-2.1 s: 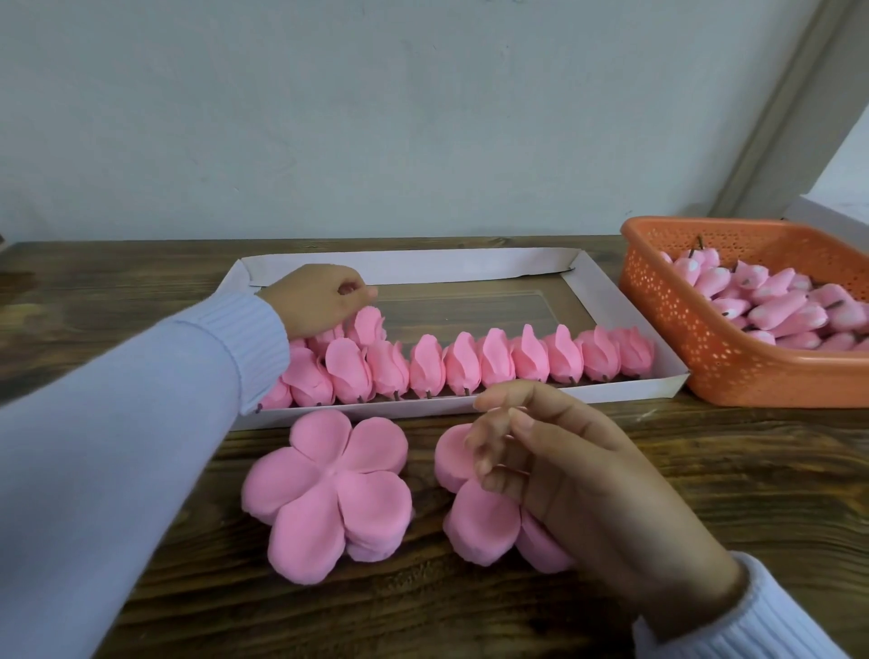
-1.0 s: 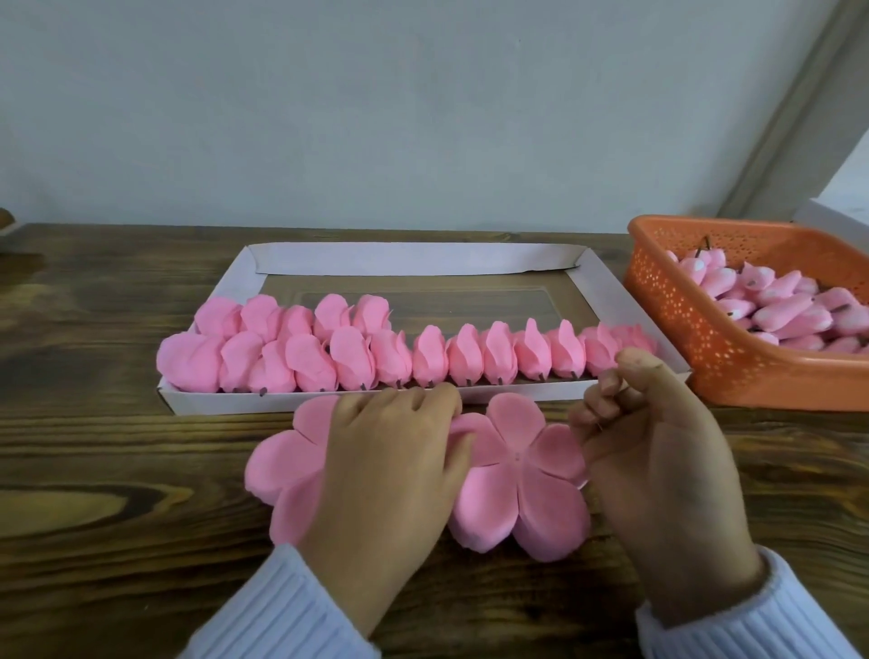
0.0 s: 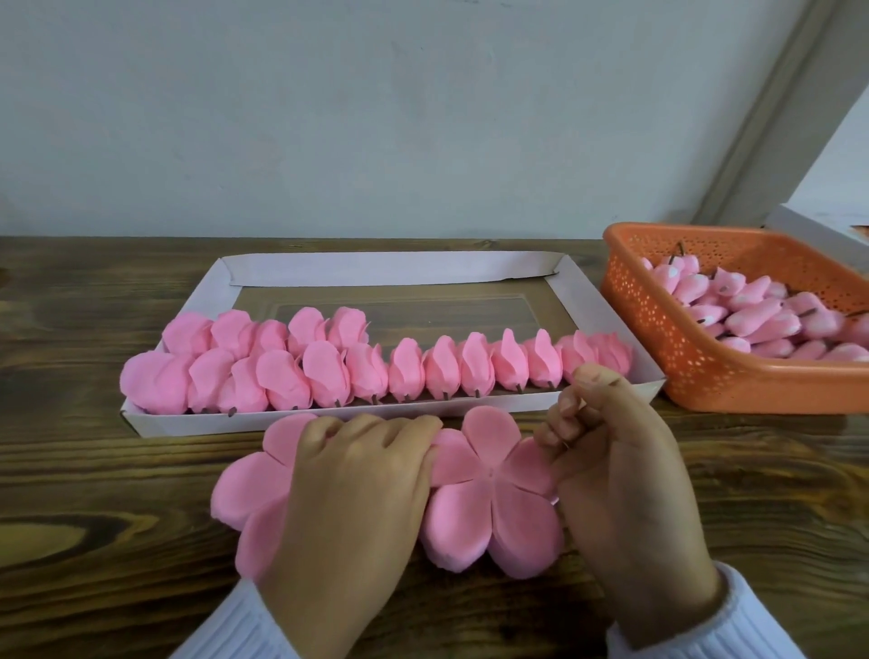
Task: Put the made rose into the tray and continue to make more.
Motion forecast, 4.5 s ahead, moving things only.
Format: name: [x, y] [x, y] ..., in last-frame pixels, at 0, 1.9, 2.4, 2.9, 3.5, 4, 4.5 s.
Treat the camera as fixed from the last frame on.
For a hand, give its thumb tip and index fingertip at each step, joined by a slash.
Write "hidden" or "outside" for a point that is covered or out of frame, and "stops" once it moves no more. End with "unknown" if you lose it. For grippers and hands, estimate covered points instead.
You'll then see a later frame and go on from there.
pink five-petal sheet (inner layer): [263, 489] [429, 450] [433, 454] [436, 459] [427, 462] [415, 466] [407, 482]
pink rose bud core: hidden hidden hidden hidden [486, 344] [483, 387] [455, 418]
left hand: [419, 459]/[433, 449] [414, 423]/[435, 447] unknown

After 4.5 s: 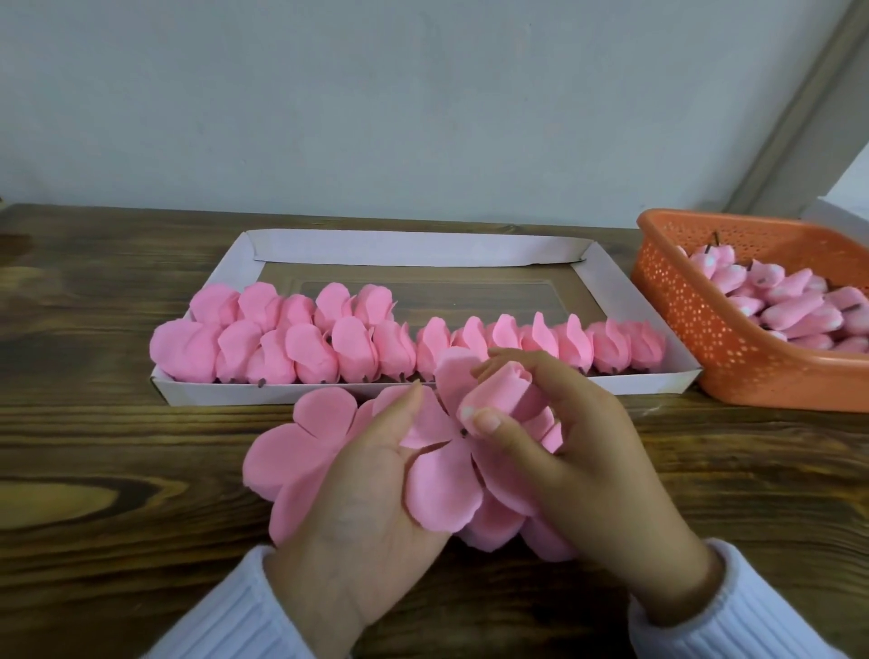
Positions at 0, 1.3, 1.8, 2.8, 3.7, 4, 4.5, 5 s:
pink five-petal sheet (inner layer): [454, 455] [490, 445] [506, 415] [444, 389] [472, 462] [464, 465] [474, 452] [477, 426]
pink rose bud core: [496, 395] [429, 397] [466, 419] [419, 411] [420, 404] [453, 437] [397, 403] [380, 396]
left hand: [425, 385]/[492, 378] [476, 409]/[515, 399] [519, 420]/[559, 406] [517, 447]/[514, 370] [509, 410]/[544, 400] [546, 476]/[556, 459] [496, 389]/[523, 386] [447, 370]/[475, 353]
right hand: [471, 408]/[465, 381] [506, 385]/[510, 382] [491, 398]/[491, 394] [430, 466]/[443, 401] [467, 434]/[447, 400] [465, 441]/[470, 431] [503, 385]/[504, 360] [491, 401]/[499, 414]

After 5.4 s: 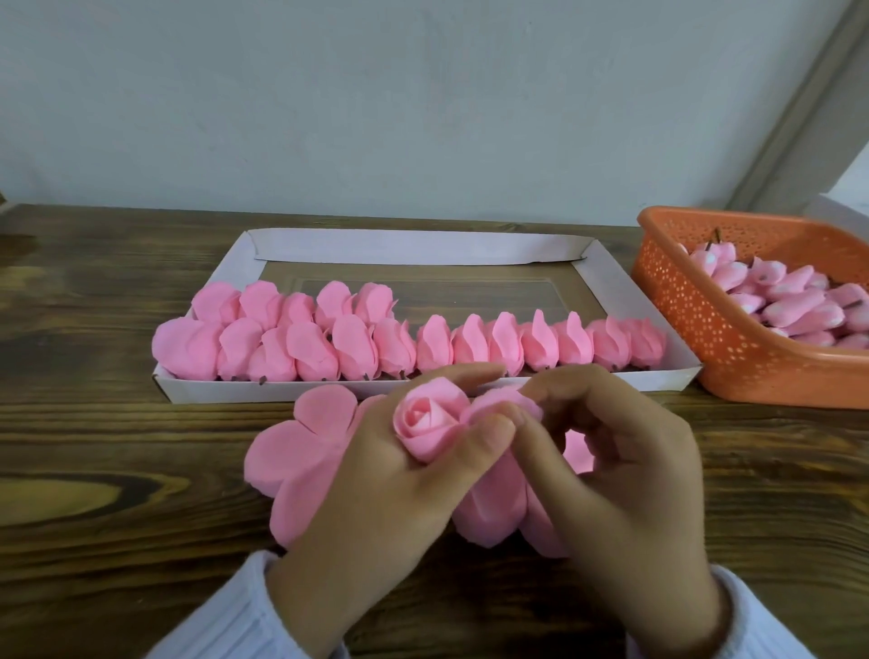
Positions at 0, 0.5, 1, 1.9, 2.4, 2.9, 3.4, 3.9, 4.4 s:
pink five-petal sheet (inner layer): [482, 421] [478, 429] [446, 426] [465, 408] [457, 421] [450, 439] [418, 415] [417, 435] [418, 436]
pink rose bud core: [425, 414] [460, 444] [368, 391] [425, 400] [443, 399] [441, 422] [404, 396] [396, 432] [400, 434]
left hand: [508, 421]/[526, 402] [546, 474]/[552, 436] [426, 365]/[462, 409] [466, 408]/[503, 410] [546, 475]/[527, 406] [544, 466]/[539, 455] [532, 448]/[495, 430] [520, 444]/[541, 403] [499, 432]/[537, 441]
right hand: [498, 403]/[504, 413] [486, 419]/[491, 421] [493, 402]/[478, 393] [504, 411]/[502, 437] [543, 393]/[525, 363] [494, 424]/[448, 362] [434, 463]/[428, 418] [454, 421]/[394, 438] [448, 442]/[398, 438]

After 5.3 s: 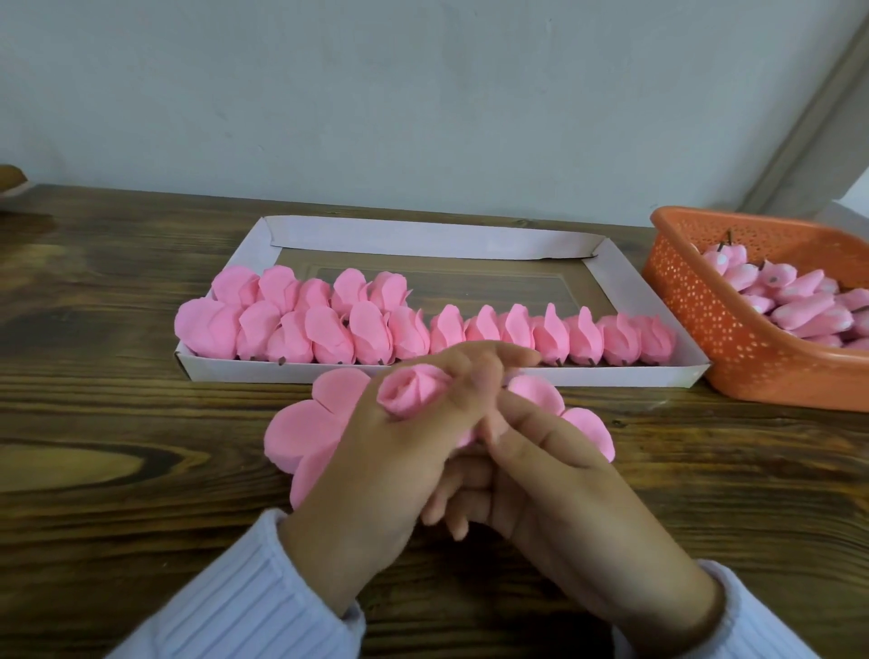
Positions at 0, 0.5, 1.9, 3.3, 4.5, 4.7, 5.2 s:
pink five-petal sheet (inner layer): [420, 394] [311, 356] [334, 368] [408, 395] [425, 407] stops
pink rose bud core: [406, 389] [311, 356] [334, 368] [402, 388] [414, 406] [416, 406] [423, 406]
pink five-petal sheet (outer layer): [318, 428] [380, 441] [395, 438] [506, 407] [508, 423] [507, 428] [498, 426]
left hand: [504, 370]/[535, 401] [278, 270]/[294, 333] [308, 281]/[327, 338] [494, 360]/[491, 371] [467, 365]/[534, 303] [471, 358]/[523, 329] [474, 362]/[465, 254]
right hand: [472, 410]/[428, 425] [387, 491]/[411, 479] [452, 423]/[441, 416] [523, 369]/[501, 325] [492, 401]/[488, 373] [490, 402]/[485, 374] [474, 420]/[477, 355]

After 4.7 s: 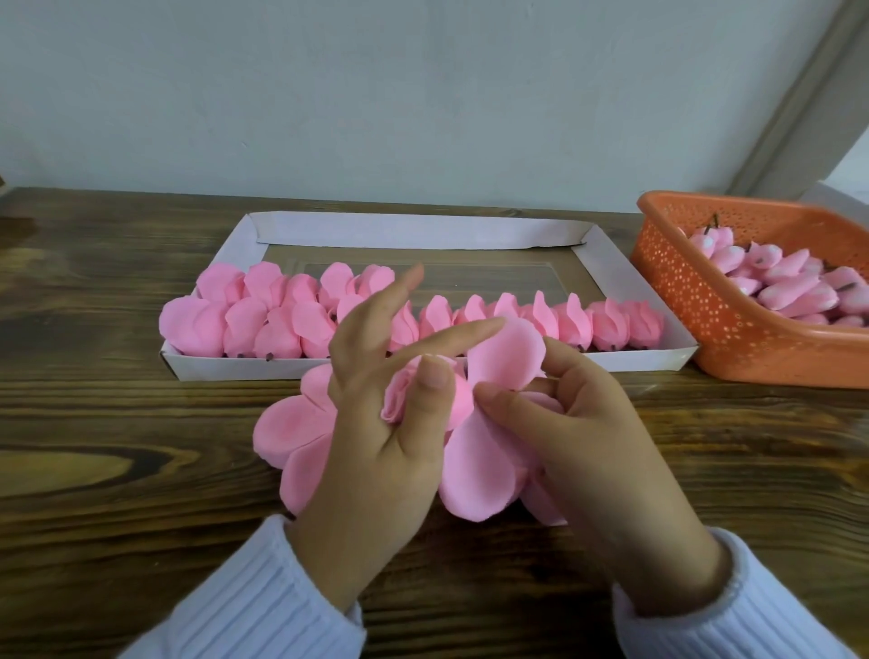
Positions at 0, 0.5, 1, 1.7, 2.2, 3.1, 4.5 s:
pink rose bud core: [398, 394] [404, 394] [417, 398] [402, 387] [414, 392] [390, 379] [394, 376]
pink five-petal sheet (outer layer): [489, 412] [480, 410] [494, 415] [481, 416] [491, 414] [470, 403] [480, 401]
left hand: [449, 343]/[505, 314] [453, 347]/[444, 241] [502, 359]/[438, 227] [470, 384]/[499, 415] [500, 375]/[539, 331] [471, 356]/[512, 354] [471, 344]/[478, 387]
right hand: [476, 389]/[470, 361] [460, 407]/[461, 342] [454, 418]/[446, 368] [460, 399]/[440, 337] [496, 369]/[492, 365] [482, 397]/[503, 323] [476, 380]/[481, 335]

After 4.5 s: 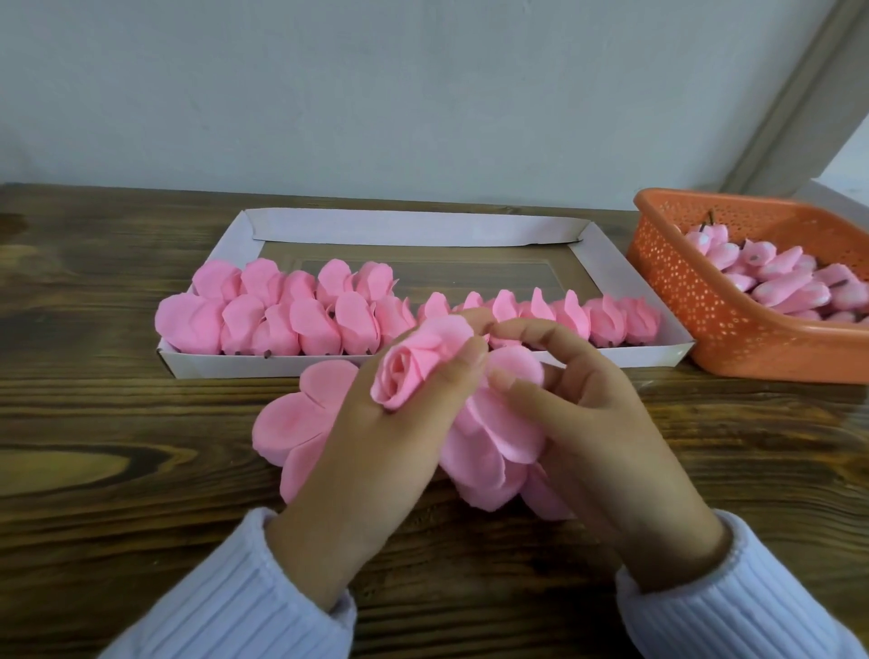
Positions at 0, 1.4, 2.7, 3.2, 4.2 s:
pink five-petal sheet (inner layer): [403, 376] [397, 373] [395, 371] [425, 385] [407, 372]
pink rose bud core: [395, 372] [389, 369] [384, 368] [419, 380] [399, 369]
pink five-petal sheet (outer layer): [481, 397] [463, 389] [473, 390] [475, 369] [445, 365]
left hand: [471, 341]/[480, 383] [473, 345]/[496, 374] [489, 350]/[513, 335] [539, 383]/[544, 381] [492, 357]/[508, 377]
right hand: [477, 376]/[481, 331] [472, 396]/[465, 358] [480, 390]/[452, 364] [506, 365]/[529, 346] [449, 410]/[461, 359]

